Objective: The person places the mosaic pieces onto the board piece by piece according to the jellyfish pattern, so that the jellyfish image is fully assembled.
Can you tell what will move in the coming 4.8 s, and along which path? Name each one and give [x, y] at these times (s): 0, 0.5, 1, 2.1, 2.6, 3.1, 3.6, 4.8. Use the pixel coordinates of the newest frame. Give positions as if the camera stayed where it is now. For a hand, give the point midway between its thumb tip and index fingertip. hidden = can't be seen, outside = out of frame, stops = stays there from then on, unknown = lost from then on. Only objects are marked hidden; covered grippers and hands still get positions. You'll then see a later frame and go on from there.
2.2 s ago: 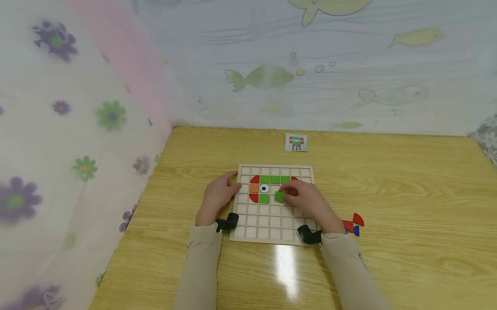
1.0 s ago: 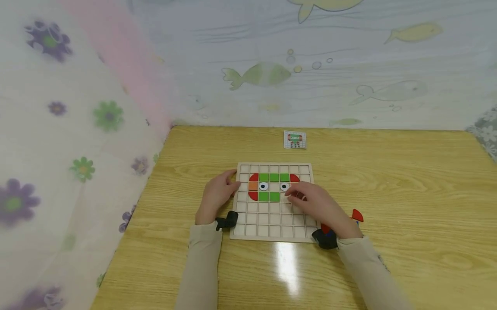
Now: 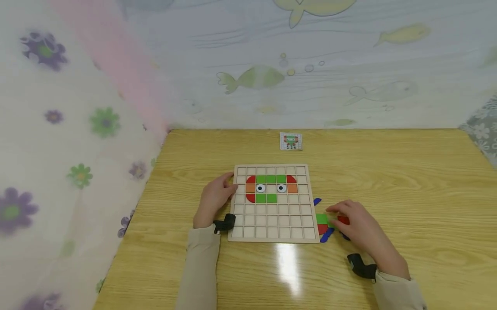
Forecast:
green square tile: [322, 219] [322, 219] [322, 219] [323, 219] [327, 218] [312, 212] [297, 204] [281, 198]
right hand: [326, 217] [324, 219] [320, 217] [316, 219] [321, 218] [310, 211] [295, 201] [281, 196]

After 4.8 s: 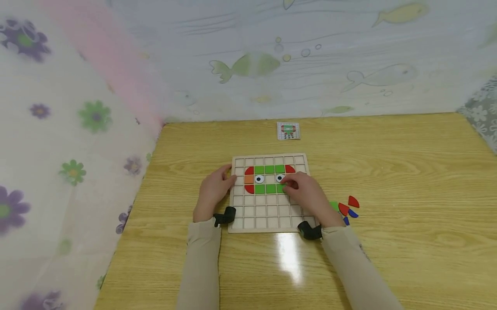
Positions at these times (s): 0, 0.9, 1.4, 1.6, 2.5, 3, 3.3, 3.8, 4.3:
red quarter-circle tile: [353, 201] hidden hidden [352, 202] [350, 199] [344, 193] [330, 189] [312, 183] [298, 187]
right hand: [280, 186] [317, 194] [339, 194] [347, 196] [344, 199] [337, 193] [323, 187] [305, 182] [295, 186]

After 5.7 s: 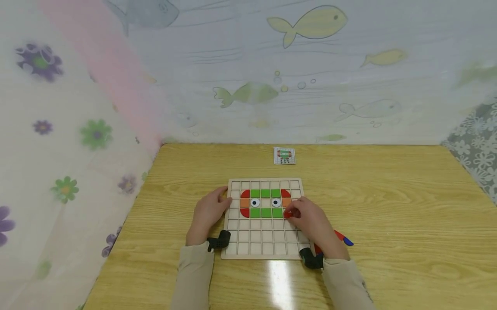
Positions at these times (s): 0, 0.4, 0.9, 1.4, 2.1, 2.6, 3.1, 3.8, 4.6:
right hand: [284, 217] [284, 216] [285, 213] [285, 214] [283, 213] [283, 213] [285, 211] [314, 209] [327, 228]

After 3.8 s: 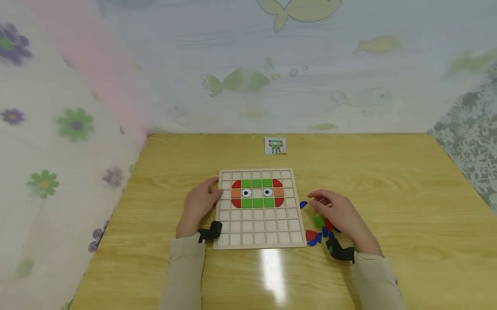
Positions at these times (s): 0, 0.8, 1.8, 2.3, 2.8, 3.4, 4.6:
green square tile: [319, 221] [319, 221] [307, 211] [285, 206] [262, 208] [258, 212] [258, 213]
right hand: [306, 199] [318, 218] [309, 213] [284, 203] [261, 207] [258, 211] [304, 208]

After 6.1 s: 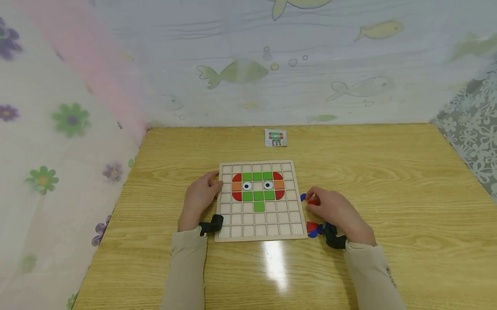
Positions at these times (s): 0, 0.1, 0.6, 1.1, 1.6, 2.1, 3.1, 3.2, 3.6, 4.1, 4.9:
red quarter-circle tile: [314, 201] [311, 200] [289, 200] [271, 203] stops
red quarter-circle tile: [311, 227] [311, 227] [311, 227] [311, 227] [311, 227] [311, 227] [311, 227] [311, 227] [310, 225] [310, 215] [299, 201]
right hand: [305, 204] [302, 203] [281, 202] [266, 205] [265, 205] [277, 196] [310, 225] [309, 227] [307, 226] [306, 217] [292, 200]

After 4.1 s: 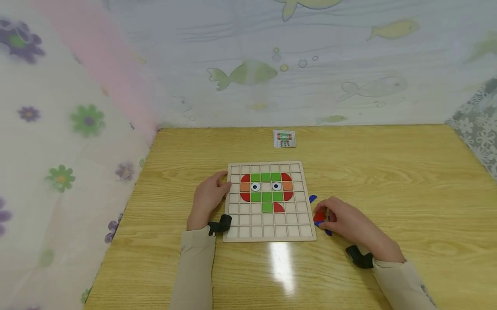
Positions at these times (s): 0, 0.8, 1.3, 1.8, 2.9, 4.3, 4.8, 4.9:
red quarter-circle tile: [319, 216] [307, 202] [281, 201] [260, 206] stops
right hand: [315, 219] [300, 201] [275, 201] [258, 203] [263, 202] [310, 196] stops

